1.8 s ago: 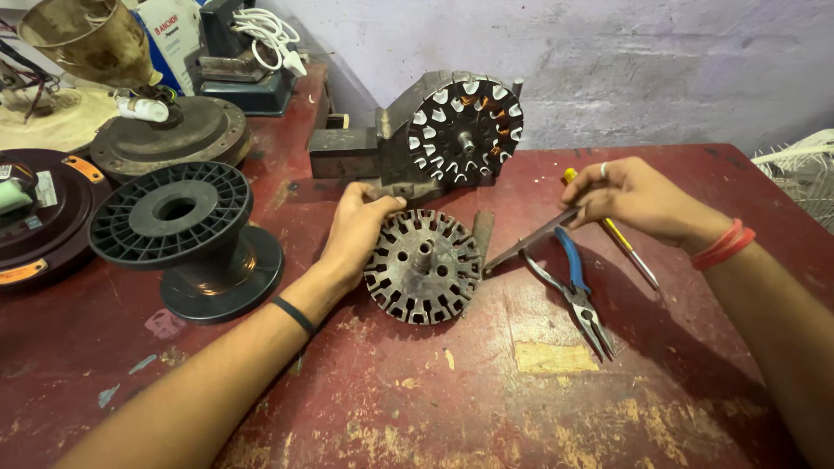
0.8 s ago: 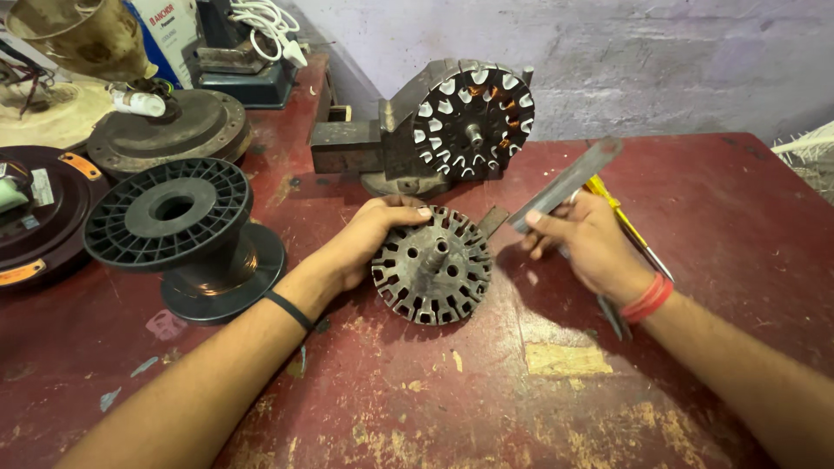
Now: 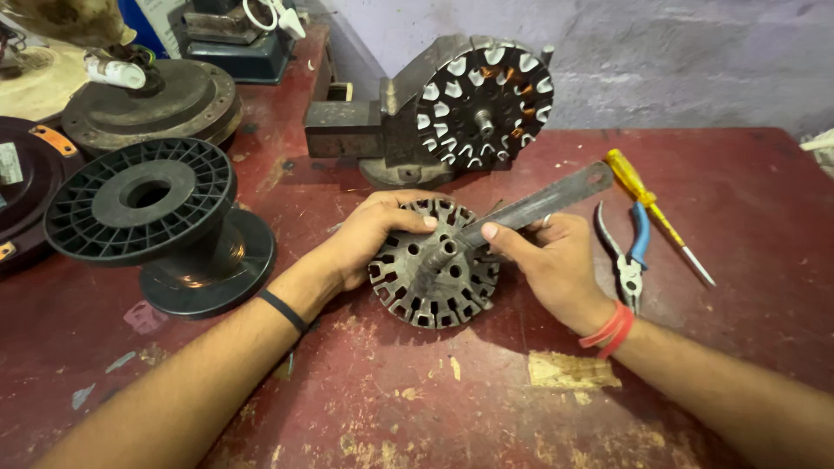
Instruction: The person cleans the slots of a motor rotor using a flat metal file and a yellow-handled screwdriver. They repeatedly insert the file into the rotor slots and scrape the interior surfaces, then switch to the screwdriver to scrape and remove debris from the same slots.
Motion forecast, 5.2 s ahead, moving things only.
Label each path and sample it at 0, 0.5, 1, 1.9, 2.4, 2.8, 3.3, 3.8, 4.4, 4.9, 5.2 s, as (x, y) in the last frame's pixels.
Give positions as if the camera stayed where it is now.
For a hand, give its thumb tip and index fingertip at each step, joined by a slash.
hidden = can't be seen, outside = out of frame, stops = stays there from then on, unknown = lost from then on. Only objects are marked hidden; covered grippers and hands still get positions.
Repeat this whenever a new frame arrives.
flat serrated metal file blade: (537, 206) (533, 211) (543, 214) (507, 317) (512, 319) (511, 318) (514, 320) (516, 329) (506, 314) (516, 319) (552, 234)
right hand: (489, 229)/(486, 233) (485, 233)/(483, 239) (493, 233)/(491, 240) (489, 299)/(476, 273) (493, 298)/(483, 270) (494, 297)/(481, 268) (490, 292)/(484, 274) (498, 297)/(492, 280) (485, 290)/(485, 280) (480, 288)/(485, 277) (510, 247)/(502, 248)

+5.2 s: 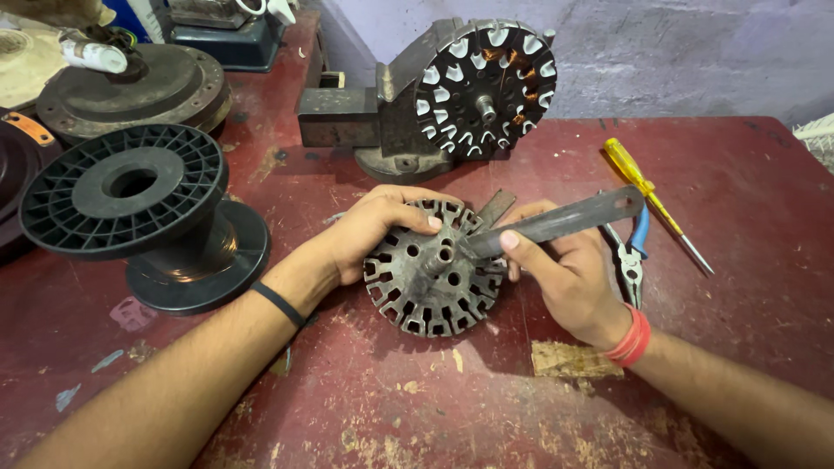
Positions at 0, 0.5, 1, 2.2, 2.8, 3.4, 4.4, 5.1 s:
flat serrated metal file blade: (554, 223) (537, 208) (536, 207) (538, 202) (538, 214) (540, 206) (534, 208) (529, 222)
right hand: (511, 236)/(503, 238) (507, 226)/(504, 243) (502, 231)/(503, 247) (501, 231)/(494, 240) (499, 229)/(492, 238) (497, 229)/(491, 241) (495, 226)/(511, 259) (492, 232)/(485, 240)

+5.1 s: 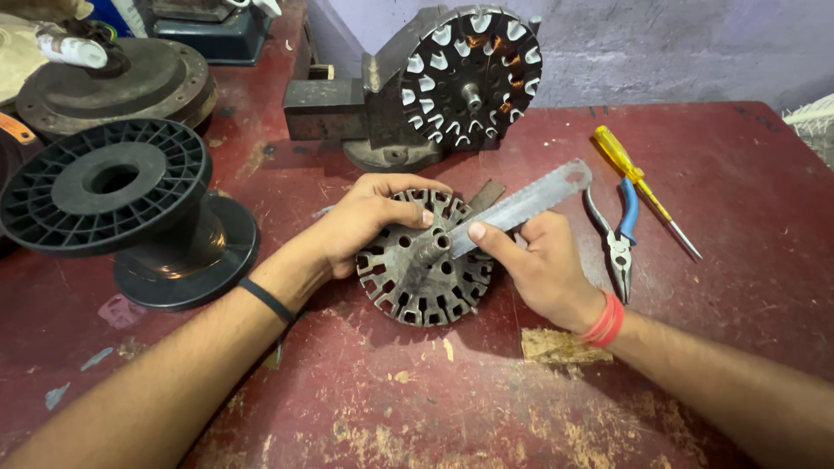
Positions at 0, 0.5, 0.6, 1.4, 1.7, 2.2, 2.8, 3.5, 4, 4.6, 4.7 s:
flat serrated metal file blade: (519, 208) (517, 205) (520, 202) (538, 198) (531, 210) (533, 203) (536, 192) (537, 187) (537, 191) (534, 197) (536, 188)

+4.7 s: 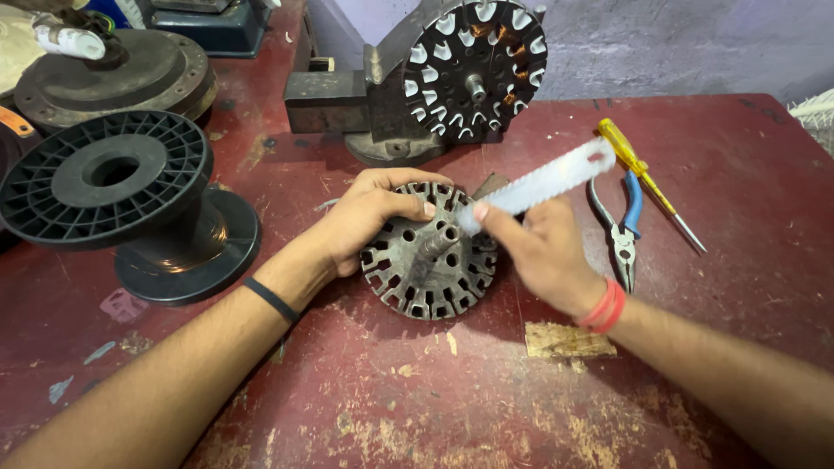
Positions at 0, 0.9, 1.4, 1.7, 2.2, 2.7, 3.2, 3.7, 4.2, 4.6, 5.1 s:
flat serrated metal file blade: (537, 186) (542, 181) (537, 198) (529, 211) (541, 199) (546, 187) (593, 131) (567, 239) (582, 267) stops
yellow-handled screwdriver: (650, 182) (650, 182) (650, 182) (650, 182) (650, 182) (650, 182) (650, 182) (650, 182) (644, 184) (697, 65) (560, 128)
right hand: (477, 219)/(469, 232) (479, 214)/(473, 226) (477, 220)/(475, 231) (476, 224)/(466, 235) (477, 223)/(475, 229) (478, 222)/(474, 236) (548, 179)/(549, 192) (576, 244)/(620, 265) (664, 213)/(683, 216) (696, 110)/(698, 116) (505, 181)/(507, 166)

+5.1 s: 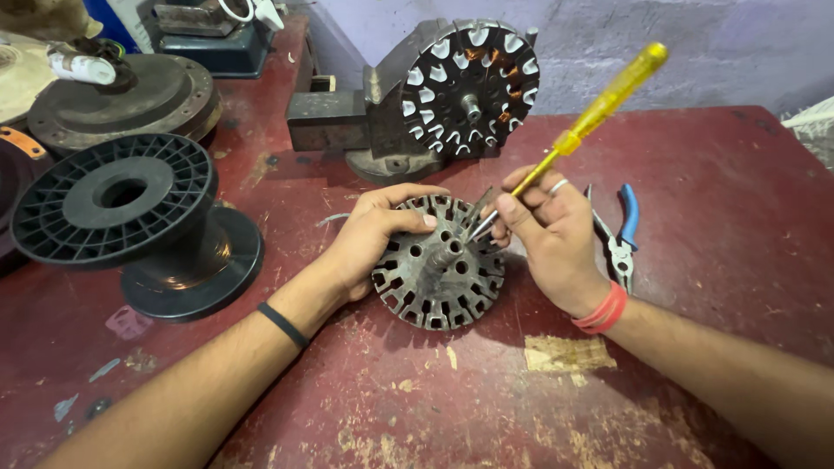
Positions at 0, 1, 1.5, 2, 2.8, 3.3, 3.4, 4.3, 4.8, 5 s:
yellow-handled screwdriver: (563, 147) (561, 162) (562, 167) (562, 172) (577, 159) (576, 152) (570, 169) (584, 163) (585, 169) (584, 157)
right hand: (508, 196)/(509, 181) (489, 222)/(506, 193) (489, 213)/(505, 187) (492, 223)/(506, 199) (491, 219)/(509, 194) (491, 217)/(507, 193) (489, 217)/(506, 192) (495, 221)/(516, 198) stops

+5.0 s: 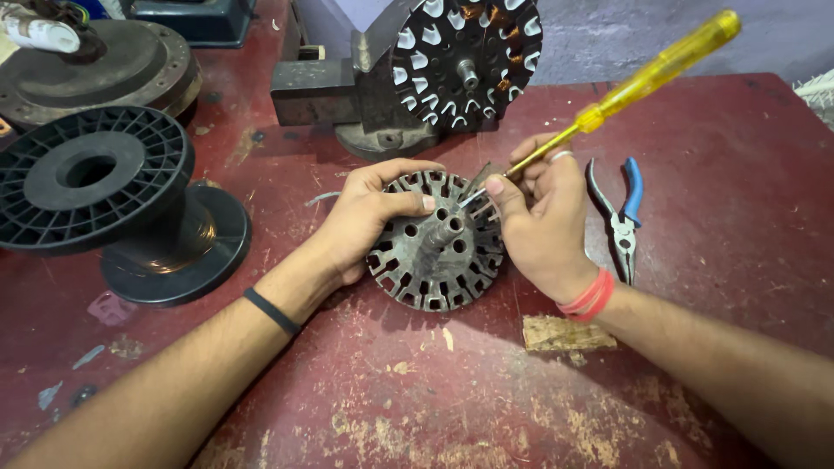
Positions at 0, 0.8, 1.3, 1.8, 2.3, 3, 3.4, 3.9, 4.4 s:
yellow-handled screwdriver: (585, 122) (579, 140) (570, 145) (568, 150) (565, 146) (565, 145) (576, 120) stops

